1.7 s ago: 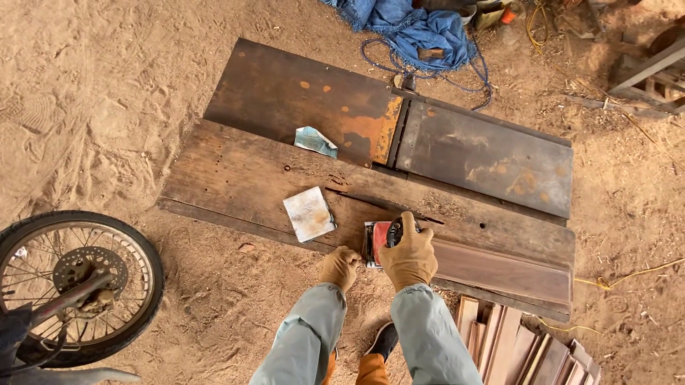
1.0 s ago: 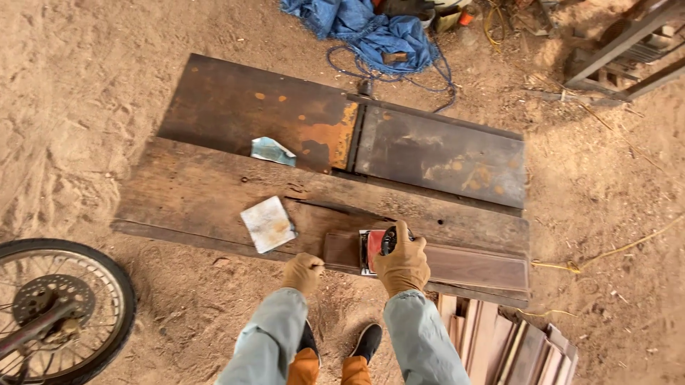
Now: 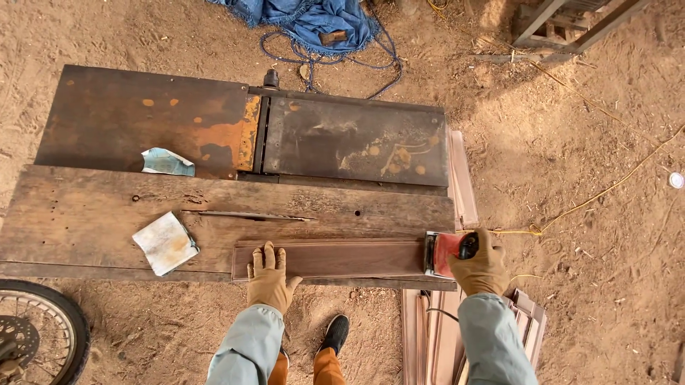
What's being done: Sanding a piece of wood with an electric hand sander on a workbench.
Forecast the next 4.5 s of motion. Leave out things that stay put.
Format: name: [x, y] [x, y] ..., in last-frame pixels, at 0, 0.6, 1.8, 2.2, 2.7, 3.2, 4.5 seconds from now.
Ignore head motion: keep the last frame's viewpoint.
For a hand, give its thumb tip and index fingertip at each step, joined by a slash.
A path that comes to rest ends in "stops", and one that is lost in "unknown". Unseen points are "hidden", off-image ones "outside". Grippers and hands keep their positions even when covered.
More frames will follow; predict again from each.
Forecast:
red electric hand sander: [447, 253] [334, 260] [423, 254] [370, 250] [296, 251] [406, 256] [398, 264]
left hand: [302, 276]/[280, 246] [268, 279]/[256, 246] [262, 279]/[247, 248] [264, 280]/[248, 249] [260, 278]/[246, 249] [262, 279]/[245, 252] [270, 281]/[245, 251]
right hand: [451, 250]/[473, 231] [330, 251]/[346, 237] [425, 252]/[448, 229] [374, 246]/[388, 222] [288, 239]/[305, 230] [408, 254]/[426, 230] [392, 247]/[406, 243]

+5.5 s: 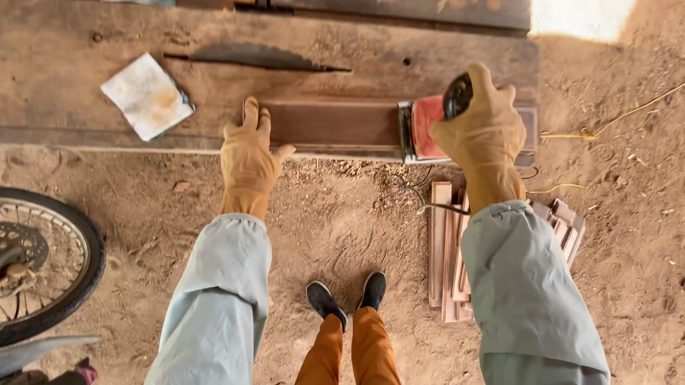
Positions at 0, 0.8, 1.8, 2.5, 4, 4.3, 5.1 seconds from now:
red electric hand sander: [435, 125] [470, 123] [376, 124] [453, 117] [358, 126] [340, 124] [502, 125]
left hand: [292, 151]/[260, 107] [297, 150]/[258, 107] [291, 161]/[252, 106] [299, 155]/[247, 107] [300, 161]/[248, 114] stops
right hand: [444, 123]/[464, 73] [485, 114]/[494, 79] [380, 106]/[395, 50] [470, 108]/[481, 55] [352, 111]/[376, 64] [332, 109]/[356, 62] [516, 111]/[541, 83]

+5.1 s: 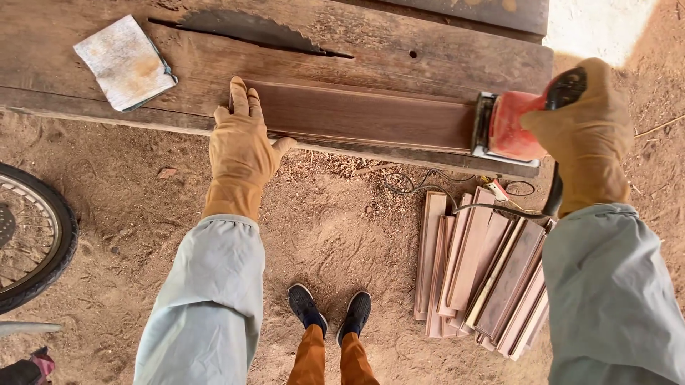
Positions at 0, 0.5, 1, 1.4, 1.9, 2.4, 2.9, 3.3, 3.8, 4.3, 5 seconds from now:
red electric hand sander: [516, 124] [469, 104] [376, 81] [374, 84] [448, 110] [519, 117] [383, 110] [370, 106] [518, 119] [523, 120] [378, 111]
reddish-brown wooden plank: [387, 119] [385, 107] [385, 107] [385, 107] [385, 107] [402, 124] [404, 125] [401, 125] [398, 122] [397, 123] [405, 122]
left hand: [296, 145]/[246, 87] [312, 175]/[236, 125] [298, 186]/[233, 140] [305, 198]/[242, 146] [349, 199]/[301, 142] [304, 148]/[268, 99] [300, 149]/[264, 98] [298, 151]/[262, 97] [300, 145]/[259, 92] stops
right hand: [533, 110]/[562, 81] [478, 86]/[504, 50] [385, 68]/[404, 8] [383, 76]/[405, 12] [461, 100]/[488, 52] [536, 103]/[562, 68] [382, 89]/[411, 57] [366, 84]/[393, 47] [533, 109]/[559, 69] [542, 110]/[568, 76] [372, 89]/[399, 53]

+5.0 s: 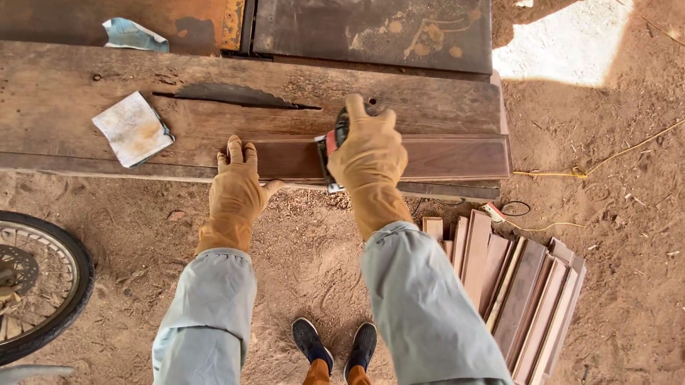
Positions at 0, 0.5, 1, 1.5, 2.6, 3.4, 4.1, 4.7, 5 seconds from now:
red electric hand sander: [337, 153] [449, 153] [486, 157] [343, 156] [479, 155] [388, 166] [281, 157] [447, 164] [476, 171]
reddish-brown wooden plank: [372, 158] [371, 162] [374, 164] [376, 168] [370, 167] [367, 179] [364, 180] [357, 184] [356, 186]
left hand: [285, 185]/[245, 141] [286, 185]/[246, 142] [284, 185]/[245, 142] [270, 191]/[248, 146] [265, 190]/[243, 145] [259, 204]/[240, 157] [258, 205]/[243, 165] stops
right hand: [330, 136]/[350, 106] [457, 147]/[477, 106] [494, 146]/[520, 116] [341, 137]/[367, 115] [489, 148]/[504, 119] [395, 159]/[415, 127] [273, 138]/[297, 127] [453, 162]/[476, 136] [480, 170]/[509, 144]

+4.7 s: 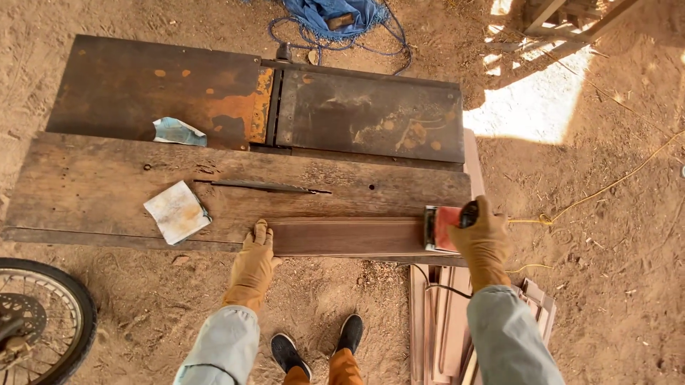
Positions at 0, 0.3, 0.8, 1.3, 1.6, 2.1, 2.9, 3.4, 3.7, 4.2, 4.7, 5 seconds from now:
red electric hand sander: [447, 227] [471, 232] [373, 235] [310, 231] [384, 227] [459, 224] [357, 234] [307, 232] [381, 231] [465, 228] [546, 250] [553, 261]
reddish-brown wooden plank: [367, 236] [366, 238] [374, 238] [365, 233] [363, 235] [361, 236] [375, 237] [368, 234] [371, 235] [367, 234] [380, 243] [380, 250]
left hand: [282, 261]/[266, 228] [282, 261]/[267, 228] [279, 257]/[270, 225] [278, 259]/[266, 224] [281, 260]/[264, 226] [280, 261]/[263, 228] [279, 257]/[274, 225] [276, 254]/[266, 218] [280, 256]/[269, 222] [284, 259]/[268, 225] [388, 261]/[387, 211] [388, 267]/[376, 229]
right hand: [452, 225]/[470, 204] [474, 232]/[497, 211] [369, 227]/[391, 211] [305, 218]/[325, 206] [380, 213]/[401, 201] [464, 223]/[486, 198] [359, 225]/[378, 209] [300, 218]/[322, 206] [378, 219]/[402, 204] [473, 226]/[491, 205] [552, 250]/[579, 225] [557, 267]/[593, 239]

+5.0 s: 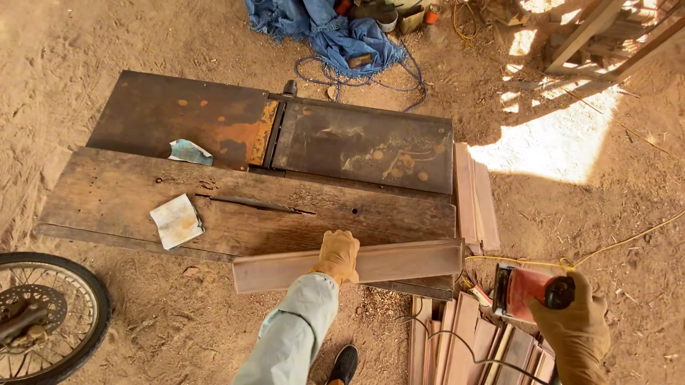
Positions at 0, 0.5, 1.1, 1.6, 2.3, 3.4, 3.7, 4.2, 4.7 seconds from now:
red electric hand sander: [527, 293] [546, 302] [516, 282] [401, 227] [378, 221] [360, 218] [422, 217] [354, 211] [278, 222]
reddish-brown wooden plank: [349, 265] [344, 220] [342, 237] [337, 233] [333, 231] [336, 230] [337, 231] [335, 230] [331, 232]
left hand: [354, 283]/[349, 244] [360, 251]/[354, 253] [343, 261]/[341, 263] [265, 254]/[249, 220] [260, 255]/[247, 221] [261, 254]/[247, 219] [262, 255]/[247, 219] [260, 253]/[246, 219] [256, 256]/[242, 221]
right hand: [530, 300]/[572, 274] [555, 315]/[601, 293] [522, 291]/[566, 263] [404, 229]/[422, 202] [379, 223]/[402, 194] [365, 210]/[381, 194] [429, 217]/[447, 193] [358, 205]/[375, 186] [276, 208]/[295, 200]

